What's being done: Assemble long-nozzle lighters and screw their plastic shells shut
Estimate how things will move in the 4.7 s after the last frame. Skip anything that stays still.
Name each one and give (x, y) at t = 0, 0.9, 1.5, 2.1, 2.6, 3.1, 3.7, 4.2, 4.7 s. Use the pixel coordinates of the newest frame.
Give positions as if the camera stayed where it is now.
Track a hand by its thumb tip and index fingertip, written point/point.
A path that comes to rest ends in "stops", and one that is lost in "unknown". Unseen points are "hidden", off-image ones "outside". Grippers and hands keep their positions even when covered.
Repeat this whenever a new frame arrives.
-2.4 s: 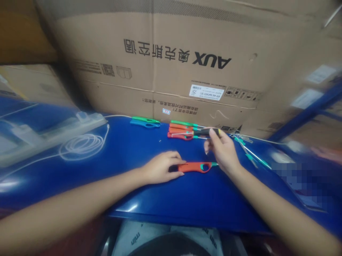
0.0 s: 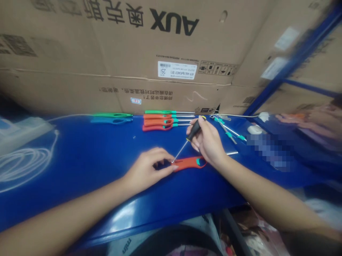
black and yellow screwdriver: (191, 135) (192, 135) (191, 137) (190, 140) (194, 137) (195, 136) (196, 137) (198, 138) (193, 143)
left hand: (177, 167)/(176, 162) (175, 165)/(175, 165) (175, 166)/(174, 167) (176, 168)/(175, 169) (179, 174)/(178, 162) (173, 163)/(174, 164) (173, 161)/(174, 163) (180, 177)/(181, 157) (177, 175)/(183, 162)
right hand: (200, 115)/(193, 123) (198, 118)/(192, 124) (192, 125)/(190, 125) (186, 146)/(192, 123) (192, 137)/(201, 114) (196, 132)/(205, 112) (192, 138)/(207, 117) (190, 141)/(204, 118) (184, 150)/(192, 127)

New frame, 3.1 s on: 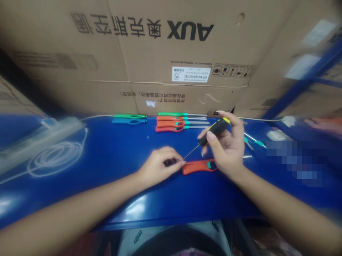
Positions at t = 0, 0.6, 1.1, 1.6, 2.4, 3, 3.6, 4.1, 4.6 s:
black and yellow screwdriver: (207, 137) (208, 139) (210, 140) (205, 145) (199, 145) (198, 146) (192, 145) (197, 146) (193, 144)
left hand: (184, 163)/(184, 164) (184, 162)/(185, 163) (190, 178)/(192, 159) (187, 176)/(193, 164) stops
right hand: (207, 133)/(218, 114) (203, 139)/(219, 119) (202, 142)/(216, 120) (195, 151)/(204, 128) (195, 150)/(197, 126) (201, 143)/(196, 125) (188, 145)/(183, 136) (196, 145)/(190, 134) (199, 140)/(185, 132)

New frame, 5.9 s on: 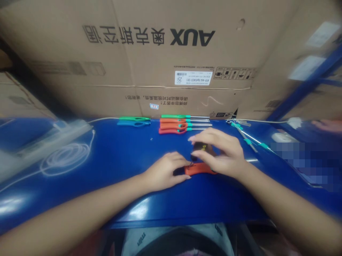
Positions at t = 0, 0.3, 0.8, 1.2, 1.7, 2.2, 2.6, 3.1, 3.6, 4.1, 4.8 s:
right hand: (195, 153)/(190, 143) (198, 149)/(186, 137) (195, 150)/(192, 141) (195, 154)/(193, 143) (203, 151)/(188, 141) (201, 153)/(187, 146) (200, 150)/(191, 145) (195, 159)/(190, 147) (200, 155)/(189, 144) (203, 147)/(188, 139) (202, 151)/(188, 143)

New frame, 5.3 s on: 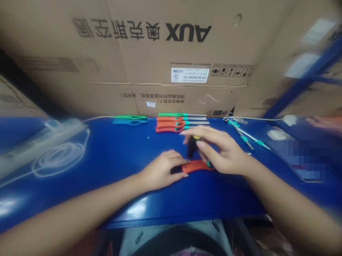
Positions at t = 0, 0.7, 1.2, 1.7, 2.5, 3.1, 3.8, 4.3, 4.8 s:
orange long-nozzle lighter: (199, 165) (199, 165) (199, 168) (200, 166) (199, 164) (195, 165) (192, 162) (175, 118) (178, 114)
black and yellow screwdriver: (192, 147) (194, 149) (192, 151) (196, 145) (192, 145) (196, 148) (233, 121) (226, 133) (226, 133)
left hand: (188, 177)/(191, 164) (188, 176)/(191, 165) (186, 175)/(191, 165) (188, 175)/(190, 166) (189, 175)/(189, 167) (187, 174)/(189, 165) (172, 167)/(177, 158) (162, 122)/(162, 124) (164, 114)/(171, 111)
right hand: (198, 145)/(183, 138) (194, 154)/(182, 138) (191, 155)/(183, 148) (194, 146)/(183, 135) (196, 147)/(182, 131) (187, 156)/(186, 143) (227, 122)/(227, 122) (229, 142)/(221, 133) (221, 139)/(216, 134)

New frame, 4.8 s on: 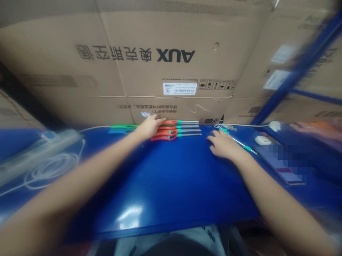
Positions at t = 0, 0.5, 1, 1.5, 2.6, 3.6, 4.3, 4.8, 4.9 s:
blue lighter shell half: (120, 131) (120, 131) (133, 131) hidden (174, 160) (177, 154) (176, 158) (172, 156) (172, 156)
blue lighter shell half: hidden hidden hidden hidden (174, 164) (179, 160) (178, 171) stops
metal lighter nozzle with tube: (239, 143) (239, 143) (239, 143) (239, 143) (239, 143) (239, 143) (239, 143) (232, 135) (231, 134)
left hand: (158, 123)/(165, 120) (156, 124)/(160, 120) (130, 136)/(130, 134) (130, 134)/(129, 136) (158, 167)/(163, 157) (165, 163)/(166, 158) (165, 161)/(168, 157) (166, 167)/(172, 163) (166, 167)/(172, 162)
right hand: (212, 145)/(208, 141) (198, 148)/(194, 147) (196, 154)/(188, 155) (191, 153)/(182, 151) (187, 172)/(195, 163) (191, 149)/(195, 153) (185, 165)/(198, 167) (220, 133)/(221, 131) (231, 138)/(231, 134)

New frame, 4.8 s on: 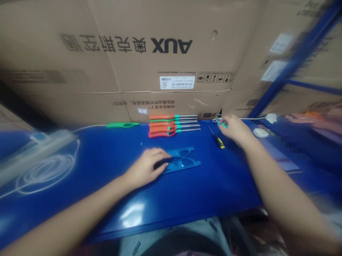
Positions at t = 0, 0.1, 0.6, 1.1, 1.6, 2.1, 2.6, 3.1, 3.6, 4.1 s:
blue lighter shell half: (181, 165) (181, 165) (179, 165) (174, 165) stops
metal lighter nozzle with tube: (231, 128) (230, 127) (229, 125) (207, 128) (190, 143) (187, 146) (189, 146) (189, 159) (189, 163) (188, 163)
left hand: (167, 163)/(173, 159) (166, 163)/(173, 158) (166, 162)/(170, 160) (162, 166)/(167, 162) (165, 162)/(164, 153) (161, 158)/(167, 148) (160, 155)/(165, 147) (165, 161)/(169, 159) (164, 164)/(169, 163) (164, 163)/(170, 163)
right hand: (219, 127)/(220, 125) (229, 131)/(230, 127) (230, 132)/(230, 129) (204, 129)/(206, 130) (189, 145)/(192, 147) (186, 151)/(189, 149) (188, 151)/(190, 150) (190, 160)/(192, 162) (191, 163)/(191, 166) (191, 162)/(195, 167)

